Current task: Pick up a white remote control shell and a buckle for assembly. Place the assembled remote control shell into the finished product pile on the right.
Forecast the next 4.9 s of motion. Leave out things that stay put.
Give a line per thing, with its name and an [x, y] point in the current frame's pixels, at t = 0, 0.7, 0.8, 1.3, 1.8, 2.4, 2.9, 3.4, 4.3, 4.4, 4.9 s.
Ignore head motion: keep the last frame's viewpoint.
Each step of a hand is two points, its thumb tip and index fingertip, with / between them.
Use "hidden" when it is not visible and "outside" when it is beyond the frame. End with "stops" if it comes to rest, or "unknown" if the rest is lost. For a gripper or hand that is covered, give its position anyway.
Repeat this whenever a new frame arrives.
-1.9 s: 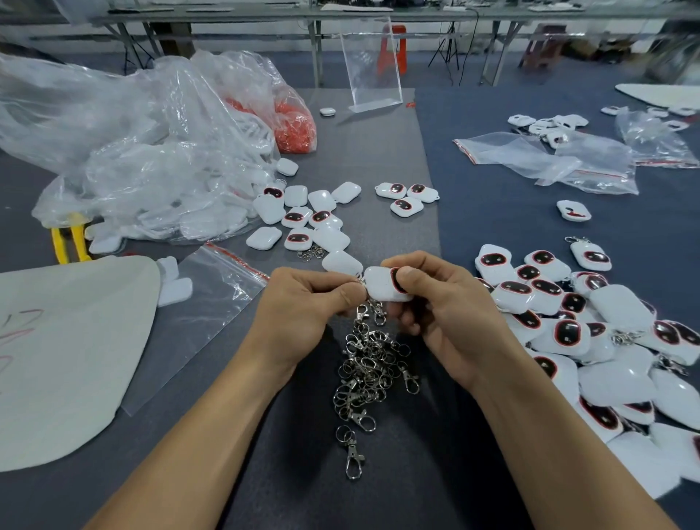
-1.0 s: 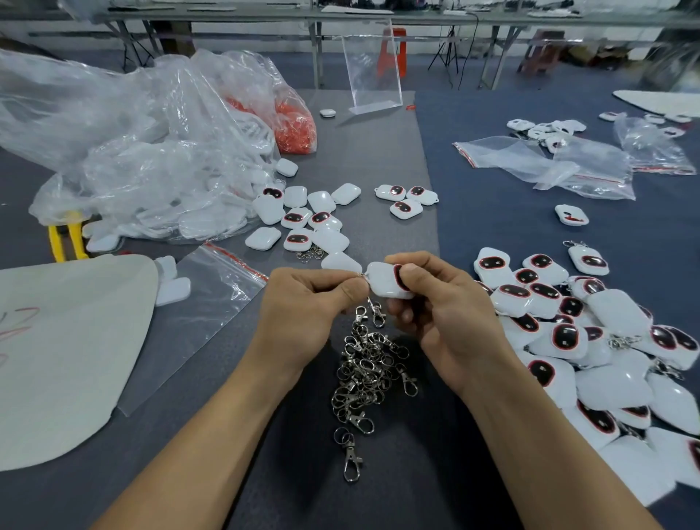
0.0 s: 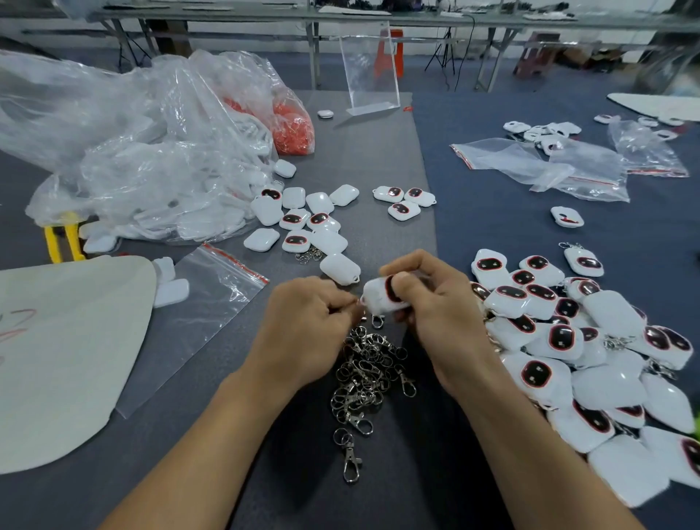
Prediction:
white remote shell with red-black button panel: [386, 294] [386, 289] [367, 301] [424, 290] [468, 298] [523, 308] stops
white remote shell with red-black button panel: [340, 269] [340, 269] [340, 269] [340, 269] [348, 269] [381, 294] [409, 281] [400, 296] [410, 296] [414, 293] [404, 299]
metal swivel buckle with ring: [360, 311] [361, 307] [364, 305] [379, 292] hidden hidden hidden hidden hidden hidden hidden
left hand: [362, 304]/[357, 316] [361, 300]/[362, 313] [348, 310]/[336, 331] [352, 296]/[352, 294] [356, 297]/[360, 257] [365, 278]/[375, 260] [372, 331]/[371, 326] [355, 309]/[368, 289] [358, 313]/[367, 299] [353, 312]/[362, 303] [361, 306]/[367, 287]
right hand: [395, 280]/[382, 281] [396, 275]/[379, 275] [376, 283]/[362, 287] [431, 268]/[425, 274] [468, 297]/[447, 279] [365, 293]/[365, 261] [402, 282]/[398, 275] [371, 309]/[379, 296] [374, 307]/[374, 302] [375, 303]/[375, 297] [367, 303]/[368, 301]

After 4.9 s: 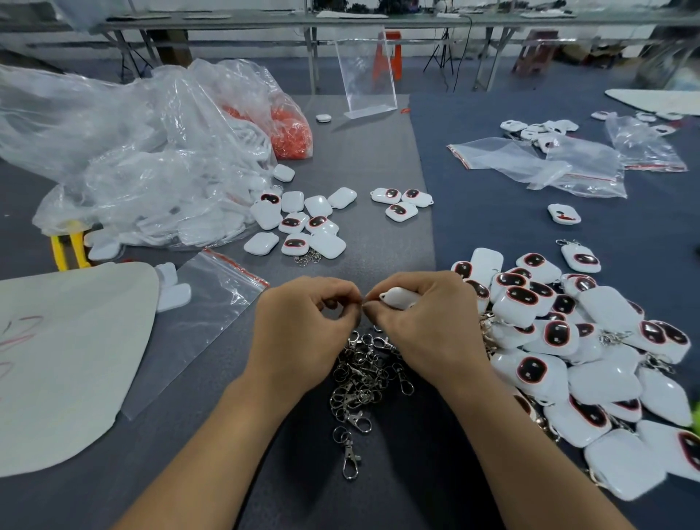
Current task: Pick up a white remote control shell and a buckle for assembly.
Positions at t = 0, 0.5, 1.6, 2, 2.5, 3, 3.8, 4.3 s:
white remote shell with red-black button panel: [400, 298] [417, 285] [400, 293] [380, 292] [375, 302] [375, 307] [383, 297] [376, 295]
metal swivel buckle with ring: [362, 306] [379, 314] [379, 319] [378, 326] [362, 333] [362, 336] [373, 319] [364, 318]
left hand: [359, 306]/[364, 287] [369, 300]/[372, 288] [328, 301]/[322, 303] [357, 329]/[359, 323] [355, 328]/[362, 319] [355, 327]/[358, 319] [368, 309]/[365, 299] [360, 315]/[361, 308]
right hand: [365, 303]/[366, 301] [371, 299]/[378, 297] [381, 298]/[394, 275] [371, 299]/[383, 278] [372, 301]/[366, 284] [374, 305]/[365, 292] [384, 296]/[377, 288] [376, 294]/[369, 282]

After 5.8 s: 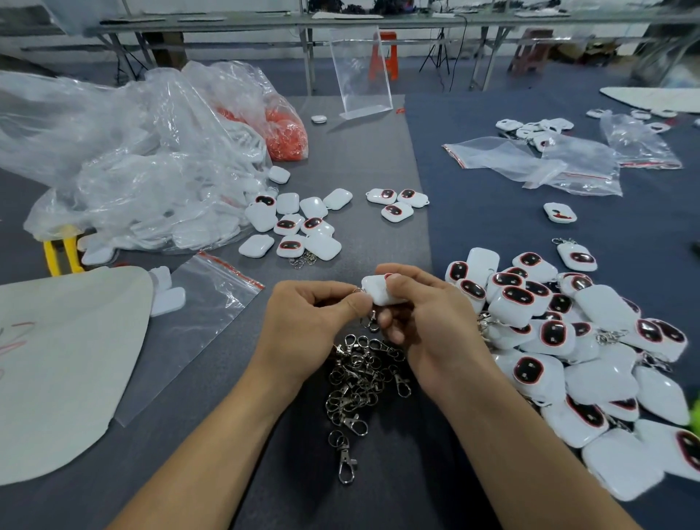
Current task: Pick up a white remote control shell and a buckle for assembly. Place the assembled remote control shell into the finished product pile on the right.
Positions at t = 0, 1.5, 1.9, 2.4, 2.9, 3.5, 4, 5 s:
white remote shell with red-black button panel: [384, 288] [394, 287] [388, 289] [394, 291] [390, 279] [448, 286] [490, 290] [490, 290]
white remote shell with red-black button panel: [322, 246] [322, 246] [322, 246] [322, 246] [322, 246] [322, 246] [322, 246] [374, 280]
left hand: [371, 297]/[375, 292] [379, 303]/[387, 311] [371, 301]/[365, 317] [382, 299]/[390, 314] [365, 302]/[364, 307] [378, 319]/[390, 301] [317, 279]/[323, 269] [373, 336]/[370, 320]
right hand: [384, 286]/[375, 273] [396, 280]/[384, 269] [394, 277]/[387, 265] [397, 286]/[385, 275] [389, 267]/[389, 244] [498, 275]/[488, 238] [358, 296]/[347, 261] [391, 279]/[365, 270]

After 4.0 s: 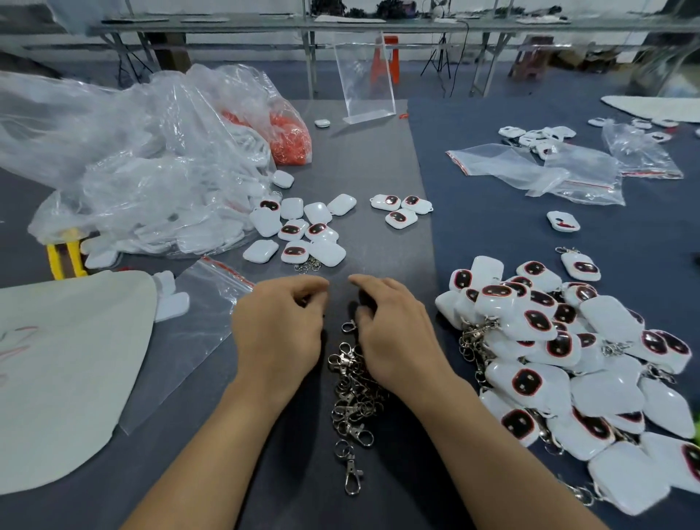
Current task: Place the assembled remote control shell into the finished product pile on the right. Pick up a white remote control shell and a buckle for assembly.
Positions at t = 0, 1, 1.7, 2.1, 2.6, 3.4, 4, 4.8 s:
white remote shell with red-black button panel: [327, 252] [380, 288] [398, 306] [414, 302] [414, 307] [408, 321] [417, 314] [416, 316]
metal swivel buckle with ring: hidden hidden [358, 301] [374, 301] [377, 310] [368, 321] [375, 314] [375, 320]
left hand: [322, 287]/[328, 277] [378, 344]/[374, 328] [347, 293]/[356, 297] [361, 298]/[371, 299] [371, 308]/[377, 294] [365, 324]/[371, 321] [371, 322]/[376, 318] [367, 320]/[375, 314]
right hand: [362, 304]/[352, 268] [396, 287]/[370, 278] [375, 318]/[376, 292] [372, 312]/[377, 301] [373, 316]/[375, 313] [366, 324]/[366, 317] [374, 317]/[371, 312] [377, 318]/[376, 316]

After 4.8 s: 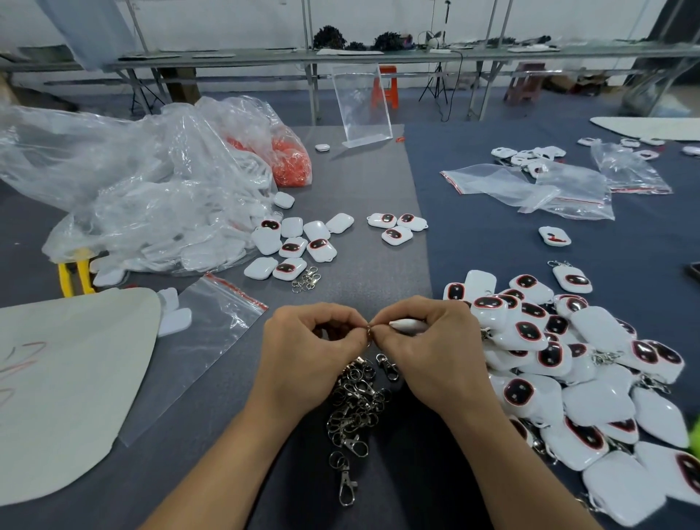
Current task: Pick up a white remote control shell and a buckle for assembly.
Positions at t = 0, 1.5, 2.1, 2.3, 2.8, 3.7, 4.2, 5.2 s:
white remote shell with red-black button panel: [408, 326] [402, 326] [380, 318] [374, 326] [374, 327] [372, 330] [384, 321] [378, 320]
metal swivel buckle with ring: [370, 331] hidden [358, 347] [358, 349] [358, 349] [353, 351] [361, 324] [356, 331]
left hand: [363, 332]/[369, 325] [333, 319]/[332, 319] [353, 349]/[357, 349] [352, 352]/[363, 348] [352, 349]/[365, 339] [348, 338]/[355, 334] [360, 331]/[367, 312] [354, 331]/[347, 343]
right hand: [372, 329]/[371, 327] [367, 332]/[368, 298] [379, 321]/[383, 303] [375, 319]/[368, 311] [374, 315]/[366, 308] [373, 324]/[370, 317] [385, 318]/[375, 312] [380, 312]/[373, 306]

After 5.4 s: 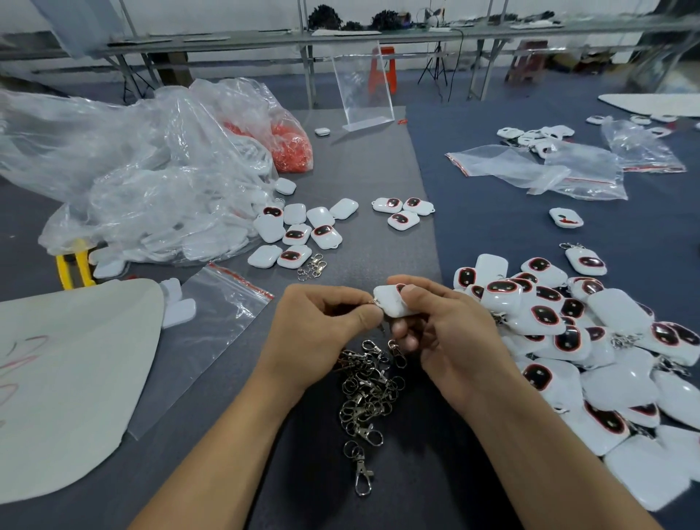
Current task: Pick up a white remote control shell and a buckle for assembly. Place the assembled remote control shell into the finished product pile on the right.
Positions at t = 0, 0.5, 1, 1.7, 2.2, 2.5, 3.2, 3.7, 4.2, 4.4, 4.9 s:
white remote shell with red-black button panel: [396, 299] [395, 300] [401, 291] [382, 302] [401, 294] [387, 296] [388, 299] [496, 274] [511, 290] stops
white remote shell with red-black button panel: [326, 236] [326, 236] [326, 236] [326, 236] [326, 236] [326, 236] [326, 236] [326, 236] [326, 236] [326, 236] [329, 251]
metal swivel buckle with ring: [381, 318] [373, 318] [379, 302] [379, 303] [380, 303] hidden hidden hidden hidden hidden hidden
metal swivel buckle with ring: hidden hidden hidden hidden hidden hidden hidden hidden [349, 322] [313, 289] [317, 298]
left hand: [377, 311]/[381, 303] [373, 312]/[362, 331] [383, 305]/[388, 316] [364, 331]/[356, 348] [384, 306]/[386, 326] [368, 324]/[362, 341] [372, 324]/[360, 342] [406, 375]/[412, 350] [344, 297]/[344, 302] [300, 272]/[310, 285] [309, 277]/[315, 289]
right hand: [397, 296]/[384, 288] [393, 292]/[390, 282] [407, 283]/[399, 271] [377, 303]/[370, 288] [405, 285]/[396, 274] [385, 290]/[378, 278] [384, 287]/[378, 275] [517, 280]/[502, 250] [377, 309]/[355, 281] [347, 282]/[341, 253] [341, 264]/[318, 246]

